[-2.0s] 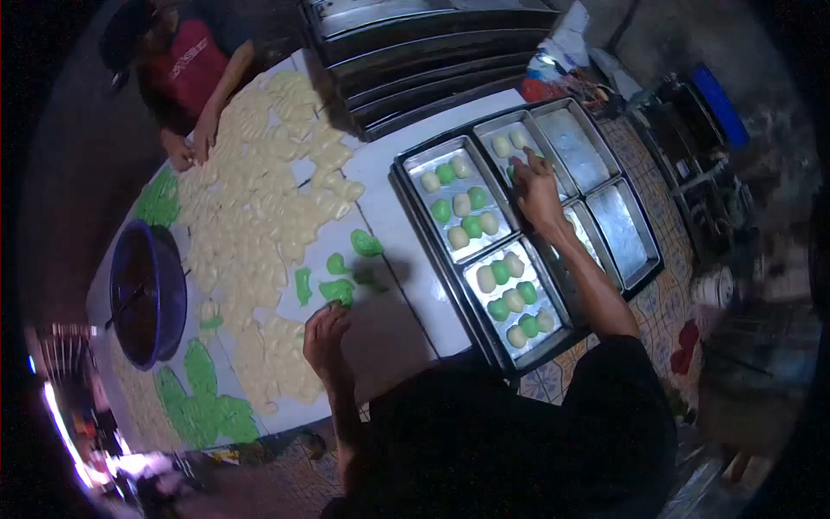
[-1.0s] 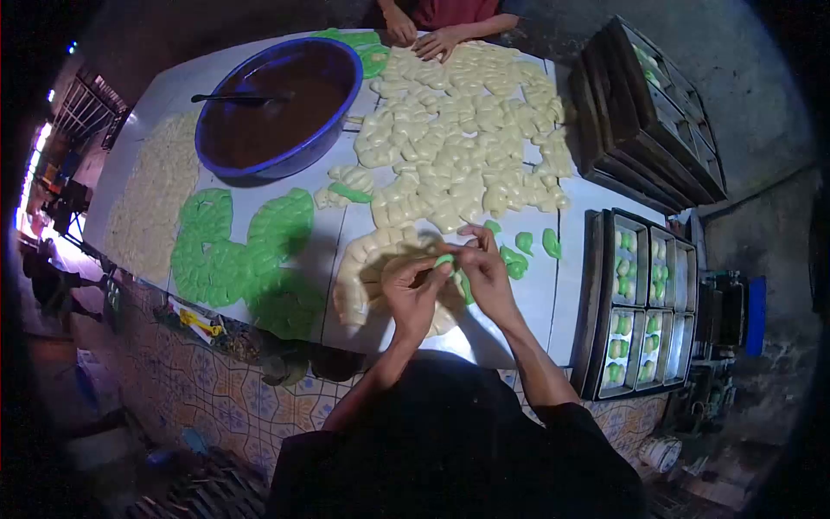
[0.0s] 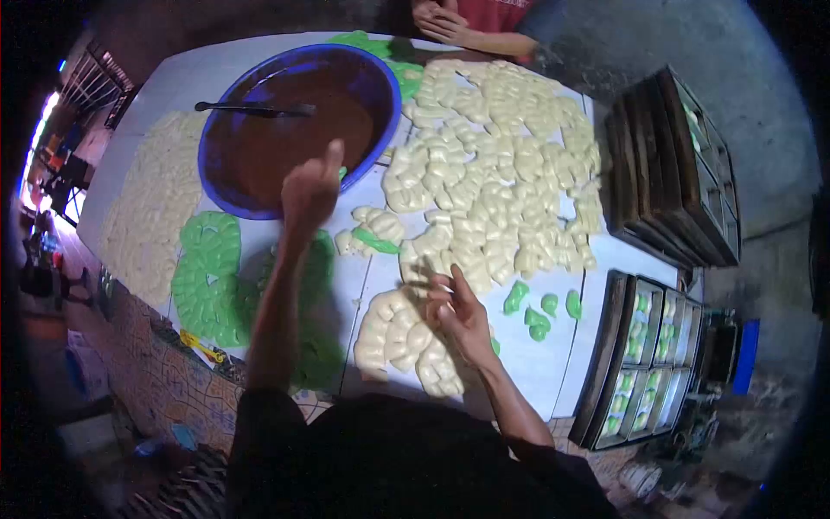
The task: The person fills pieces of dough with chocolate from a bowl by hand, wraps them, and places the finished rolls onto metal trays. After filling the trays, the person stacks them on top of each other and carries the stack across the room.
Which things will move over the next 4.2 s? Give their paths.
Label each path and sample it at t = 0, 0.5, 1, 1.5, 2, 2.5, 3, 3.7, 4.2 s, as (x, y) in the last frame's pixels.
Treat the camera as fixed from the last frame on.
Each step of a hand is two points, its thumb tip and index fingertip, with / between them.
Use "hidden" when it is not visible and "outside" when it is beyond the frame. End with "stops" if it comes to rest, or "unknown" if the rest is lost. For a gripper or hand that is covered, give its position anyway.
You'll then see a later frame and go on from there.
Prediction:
green dough piece: (341, 173) (488, 324) (574, 381) (608, 404) (660, 349) (688, 313) hidden hidden hidden
left hand: (339, 141)/(323, 164) (484, 343)/(476, 295) (564, 384)/(562, 364) (599, 389)/(594, 388) (627, 384)/(643, 359) (677, 329)/(683, 319) (670, 325)/(674, 314) (599, 363)/(609, 349) (449, 397)/(450, 379)
right hand: (435, 305)/(452, 262) (491, 351)/(495, 324) (583, 376)/(578, 372) (608, 407)/(622, 400) (627, 383)/(630, 371) (688, 315)/(690, 308) (678, 326)/(689, 308) (642, 357)/(639, 343) (509, 365)/(507, 352)

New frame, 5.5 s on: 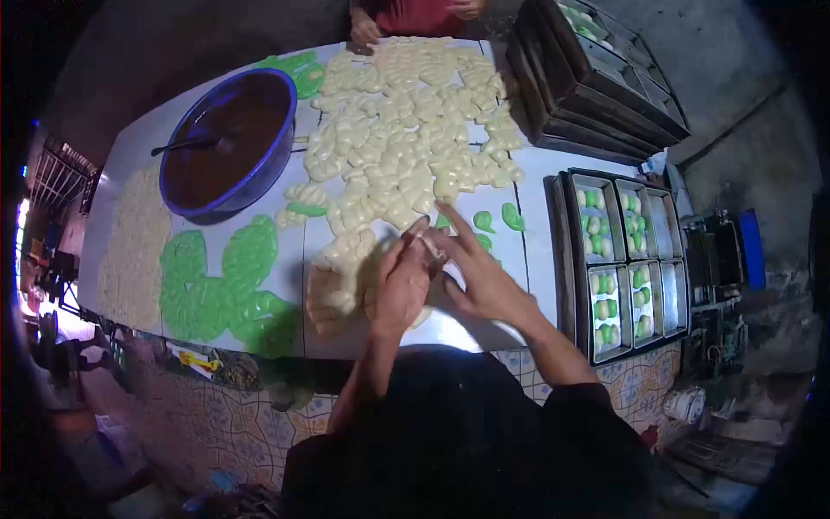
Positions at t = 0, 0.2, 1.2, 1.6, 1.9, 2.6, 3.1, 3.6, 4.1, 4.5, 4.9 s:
cream dough piece: (431, 247) (415, 266) (259, 140) (322, 189) (382, 237) (455, 302) (477, 297) stops
green dough piece: hidden hidden (490, 269) (490, 269) (490, 269) (490, 269) (485, 271) (400, 280) (258, 146) (326, 198) (394, 248)
left hand: (414, 238)/(418, 218) (421, 257)/(409, 220) (242, 108)/(248, 123) (271, 147)/(262, 147) (354, 223)/(360, 220) (477, 310)/(474, 294) (422, 301)/(421, 292) (398, 281)/(396, 272) (235, 124)/(256, 137) (265, 171)/(285, 171) (377, 240)/(378, 234)
right hand: (468, 234)/(460, 194) (450, 259)/(445, 221) (362, 209)/(369, 175) (366, 209)/(371, 187) (393, 237)/(389, 232) (473, 305)/(465, 287) (493, 271)/(491, 261) (402, 248)/(390, 241) (372, 220)/(374, 185) (378, 215)/(380, 197) (409, 261)/(407, 242)

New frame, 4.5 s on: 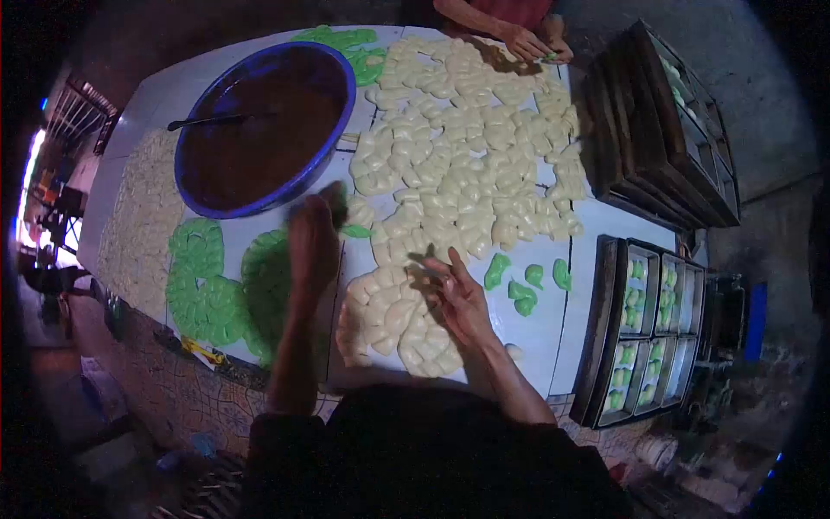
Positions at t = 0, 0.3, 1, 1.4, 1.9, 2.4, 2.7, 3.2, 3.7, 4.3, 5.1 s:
green dough piece: (384, 238) (454, 311) (514, 396) (516, 337) stops
cream dough piece: hidden hidden hidden hidden (440, 296) (584, 321) (477, 353) (419, 340) (288, 161) (421, 281) (524, 364)
left hand: (312, 195)/(334, 192) (447, 318)/(441, 296) (518, 389)/(514, 358) (418, 384)/(411, 367) (486, 350)/(469, 318) (484, 338)/(505, 320) (473, 343)/(473, 303) (401, 340)/(405, 327) (297, 108)/(297, 141) (402, 281)/(403, 258) (533, 373)/(529, 357)
right hand: (445, 277)/(445, 246) (471, 335)/(472, 315) (515, 386)/(503, 368) (529, 336)/(523, 325) (442, 294)/(444, 282) (569, 352)/(600, 316) (491, 362)/(493, 340) (399, 363)/(384, 331) (435, 285)/(441, 226) (436, 289)/(433, 273) (533, 363)/(542, 336)

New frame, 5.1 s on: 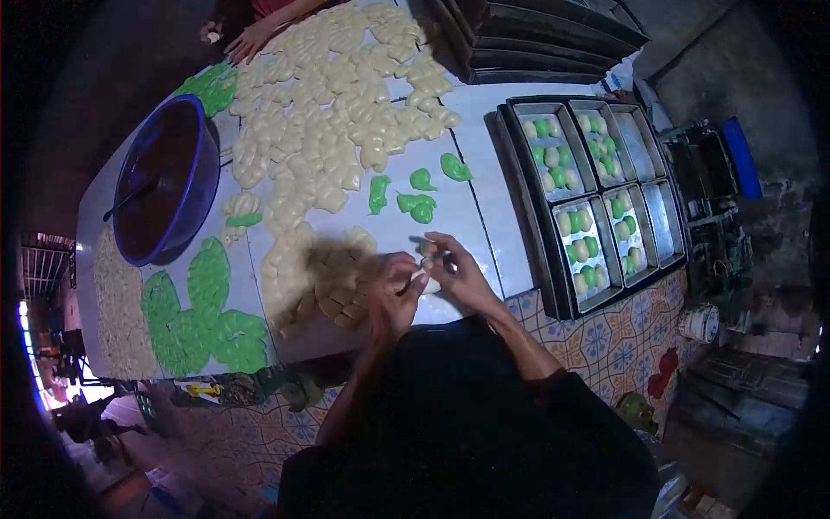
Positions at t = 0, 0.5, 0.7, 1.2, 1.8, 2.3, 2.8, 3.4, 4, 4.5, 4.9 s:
cream dough piece: (425, 269) (432, 234) stops
green dough piece: (421, 179) (421, 179) (421, 179) (364, 222) (309, 257) (263, 202) (189, 176) (327, 251) (449, 309) (450, 271) (451, 270)
left hand: (427, 272)/(415, 256) (406, 251)/(400, 237) (413, 250)/(403, 232) (346, 246)/(345, 230) (302, 272)/(285, 243) (186, 256)/(226, 201) (168, 153)/(189, 181) (321, 259)/(318, 236) (447, 309)/(422, 258) (349, 302)/(338, 283) (401, 283)/(371, 255)
right hand: (427, 262)/(428, 230) (450, 228)/(437, 218) (448, 199)/(433, 186) (368, 233)/(350, 201) (293, 264)/(284, 249) (259, 240)/(271, 187) (273, 201)/(284, 172) (337, 262)/(326, 248) (450, 294)/(430, 286) (454, 271)/(456, 236) (356, 239)/(355, 224)

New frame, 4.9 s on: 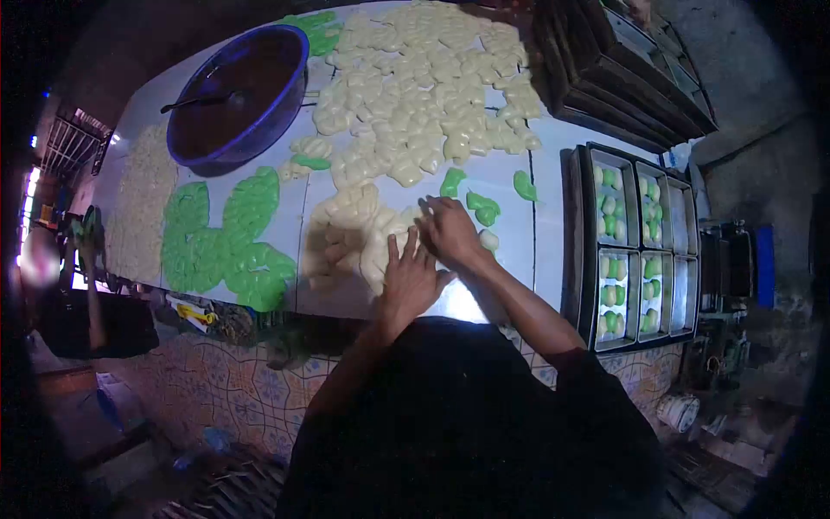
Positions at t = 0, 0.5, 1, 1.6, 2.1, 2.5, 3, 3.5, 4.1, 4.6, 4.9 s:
cream dough piece: (423, 223) (564, 126) (429, 228) (358, 184) (268, 110) (361, 169) (450, 243) (505, 295) hidden hidden hidden
green dough piece: (451, 182) (451, 182) (451, 182) (451, 182) (451, 182) (451, 182) (451, 182) (451, 182) (451, 182) (425, 211) (408, 219)
left hand: (452, 271)/(432, 236) (448, 255)/(437, 227) (400, 202)/(418, 180) (281, 179)/(333, 165) (258, 73)/(280, 105) (314, 137)/(341, 138) (447, 240)/(443, 244) (500, 287)/(500, 273) (457, 268)/(455, 269) (398, 236)/(395, 221) (401, 218)/(407, 206)
right hand: (427, 215)/(429, 201) (553, 121)/(573, 106) (426, 226)/(427, 200) (346, 208)/(353, 157) (361, 168)/(380, 133) (378, 162)/(371, 157) (459, 245)/(457, 229) (508, 292)/(502, 271) (507, 237)/(504, 214) (425, 218)/(422, 202) (416, 198)/(411, 187)

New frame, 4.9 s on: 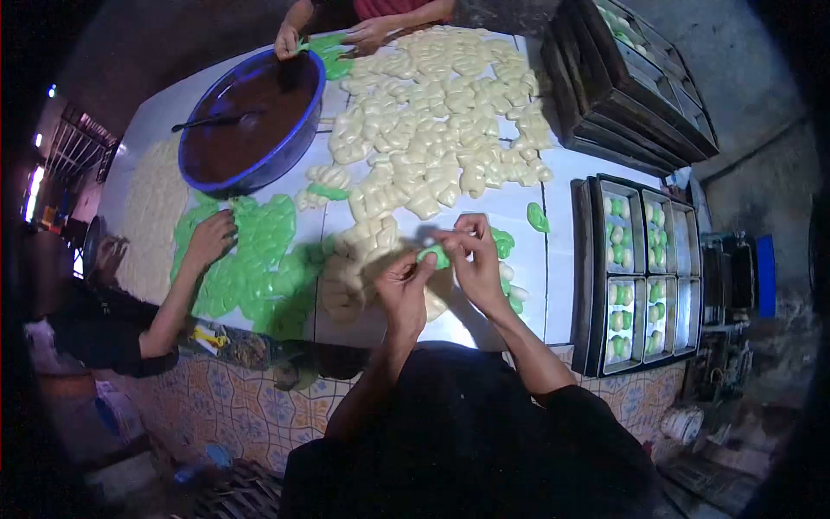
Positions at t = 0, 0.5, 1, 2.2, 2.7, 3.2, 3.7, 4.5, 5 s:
green dough piece: (433, 257) (335, 123) (299, 129) (512, 327) (522, 281) hidden hidden hidden (494, 242)
cream dough piece: hidden hidden hidden hidden hidden (471, 253) (454, 287) (374, 193) (289, 128)
left hand: (428, 258)/(433, 246) (285, 103)/(326, 102) (308, 120)/(303, 145) (519, 322)/(522, 301) (453, 295)/(442, 278) (472, 310)/(453, 280) (446, 251)/(466, 234) (296, 188)/(360, 171) (279, 94)/(289, 131)
right hand: (445, 241)/(438, 228) (432, 203)/(428, 172) (403, 206)/(408, 181) (527, 325)/(517, 301) (534, 288)/(530, 264) (488, 233)/(489, 230) (489, 284)/(493, 248) (387, 232)/(381, 185) (396, 199)/(400, 171)

